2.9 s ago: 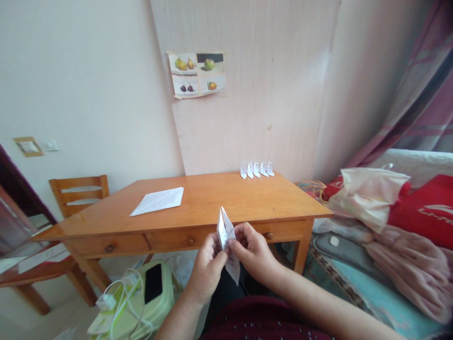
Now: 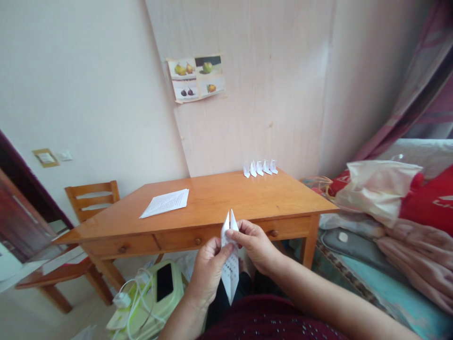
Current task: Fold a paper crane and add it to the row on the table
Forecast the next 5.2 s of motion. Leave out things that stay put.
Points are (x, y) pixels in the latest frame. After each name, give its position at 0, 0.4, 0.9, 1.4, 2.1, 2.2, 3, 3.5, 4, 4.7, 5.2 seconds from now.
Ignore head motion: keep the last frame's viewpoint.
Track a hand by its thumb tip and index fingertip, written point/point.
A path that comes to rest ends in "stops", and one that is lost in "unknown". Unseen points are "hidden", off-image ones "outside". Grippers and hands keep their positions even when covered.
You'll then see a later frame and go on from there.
white folded paper crane: (230, 254) (232, 255) (233, 257) (236, 257) (238, 259) (237, 258) (237, 256) (238, 257) (239, 259) (235, 258) (235, 257)
left hand: (234, 244)/(231, 249) (236, 245)/(230, 252) (236, 249)/(233, 254) (238, 248)/(238, 250) (240, 250)/(234, 261) (239, 250)/(233, 261) (239, 249)/(232, 261) (240, 251)/(233, 261) (240, 254)/(234, 263) (237, 250)/(236, 255) (236, 245)/(236, 249)
right hand: (229, 233)/(234, 237) (234, 227)/(238, 233) (242, 214)/(241, 218) (229, 238)/(234, 243) (235, 225)/(230, 226) (234, 226)/(231, 227) (236, 224)/(241, 227) (238, 223)/(241, 227) (239, 223)/(245, 228) (237, 222)/(239, 236) (229, 235)/(233, 241)

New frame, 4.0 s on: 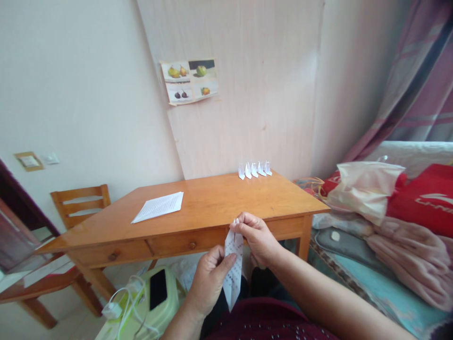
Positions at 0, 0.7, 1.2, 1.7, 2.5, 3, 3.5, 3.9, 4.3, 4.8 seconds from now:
white folded paper crane: (234, 263) (229, 262) (230, 261) (237, 241) (238, 245) (242, 249) (245, 250) (249, 253) (237, 245) (236, 250)
left hand: (235, 257)/(229, 267) (231, 253)/(230, 258) (231, 248)/(230, 253) (244, 258)/(243, 262) (237, 233)/(236, 237) (242, 236)/(241, 239) (247, 235)/(244, 239) (253, 241)/(246, 246) (236, 230)/(237, 228) (236, 232)/(234, 233)
right hand: (233, 226)/(239, 231) (231, 225)/(233, 239) (223, 239)/(227, 244) (235, 221)/(238, 229) (234, 224)/(237, 232) (243, 221)/(248, 234) (245, 224)/(250, 233) (250, 212)/(254, 219) (247, 232)/(246, 228) (244, 247)/(237, 241)

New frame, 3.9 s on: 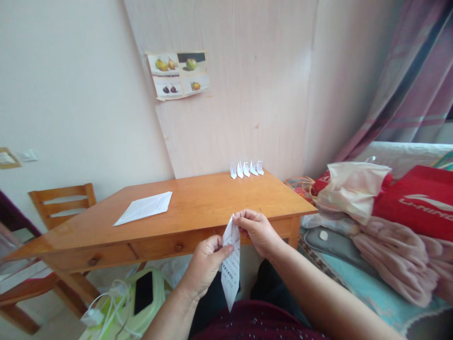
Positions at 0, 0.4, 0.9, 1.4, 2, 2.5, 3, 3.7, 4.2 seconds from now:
white folded paper crane: (231, 261) (220, 252) (217, 257) (219, 259) (218, 263) (216, 268) (219, 265) (224, 263) (223, 259)
left hand: (236, 247)/(229, 252) (219, 236)/(220, 233) (218, 238)/(217, 239) (219, 240)/(217, 242) (219, 242)/(218, 242) (219, 245)/(223, 244) (221, 246)/(216, 245) (223, 246)/(220, 245) (219, 242)/(219, 243)
right hand: (234, 217)/(238, 224) (230, 238)/(229, 233) (225, 254)/(219, 248) (223, 258)/(215, 252) (221, 262)/(213, 251) (221, 259)/(213, 245) (219, 267)/(212, 257) (219, 248)/(223, 250) (220, 246)/(226, 248)

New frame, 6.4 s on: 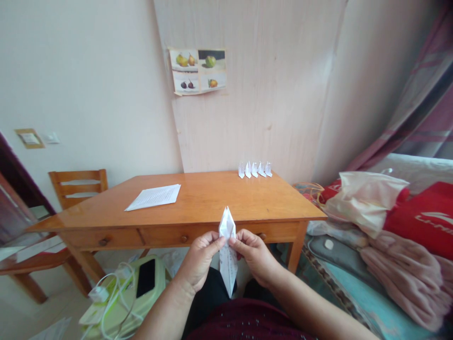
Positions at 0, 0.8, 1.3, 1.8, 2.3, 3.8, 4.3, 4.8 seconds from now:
white folded paper crane: (228, 250) (228, 255) (229, 257) (228, 260) (229, 260) (223, 232) (220, 245) (222, 252)
left hand: (227, 238)/(228, 243) (225, 236)/(221, 245) (224, 237)/(220, 247) (216, 231)/(222, 241) (226, 234)/(230, 235) (231, 237)/(234, 237) (220, 236)/(222, 236) (222, 239)/(224, 239)
right hand: (231, 238)/(238, 248) (229, 242)/(231, 251) (227, 249)/(226, 254) (225, 254)/(226, 259) (224, 255)/(226, 261) (228, 248)/(230, 249) (230, 244)/(227, 242) (233, 253)/(219, 243)

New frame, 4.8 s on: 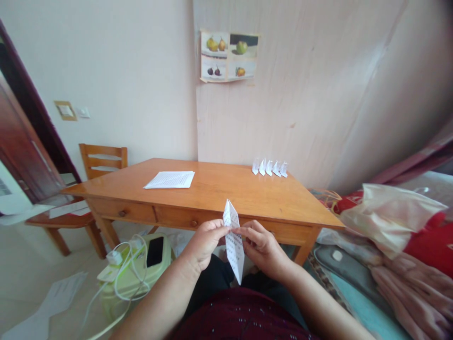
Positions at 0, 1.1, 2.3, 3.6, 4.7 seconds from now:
white folded paper crane: (234, 241) (237, 223) (236, 217) (236, 218) (233, 225)
left hand: (235, 228)/(237, 229) (236, 241)/(244, 233) (239, 233)/(244, 228) (238, 230)/(236, 227) (233, 235)/(234, 233)
right hand: (244, 244)/(232, 232) (241, 230)/(243, 237) (243, 228)/(242, 239) (243, 229)/(245, 241) (236, 228)/(245, 238)

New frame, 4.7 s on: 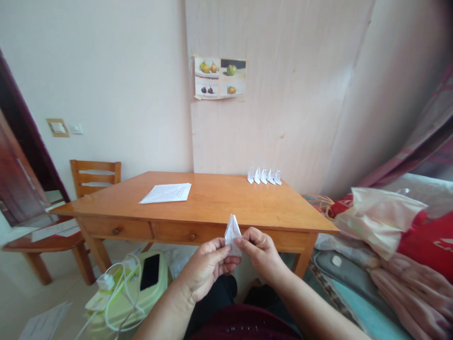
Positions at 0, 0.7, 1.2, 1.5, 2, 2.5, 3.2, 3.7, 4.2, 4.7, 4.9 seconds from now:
white folded paper crane: (233, 237) (234, 243) (233, 246) (230, 249) (219, 240) (215, 238) (214, 240) (213, 249) (219, 253) (221, 260) (221, 260)
left hand: (234, 248)/(235, 245) (233, 248)/(235, 254) (231, 252)/(233, 257) (227, 253)/(229, 258) (217, 248)/(219, 248) (213, 246)/(212, 245) (210, 244)/(207, 238) (213, 247)/(208, 245) (220, 247)/(223, 244) (219, 247)/(223, 255) (217, 244)/(220, 253)
right hand: (237, 240)/(246, 250) (227, 249)/(229, 248) (225, 246)/(229, 249) (226, 238)/(227, 247) (227, 228)/(225, 243) (219, 240)/(225, 252) (227, 245)/(224, 234) (221, 256)/(213, 252) (225, 247)/(224, 252) (224, 246)/(226, 253) (223, 245)/(224, 249)

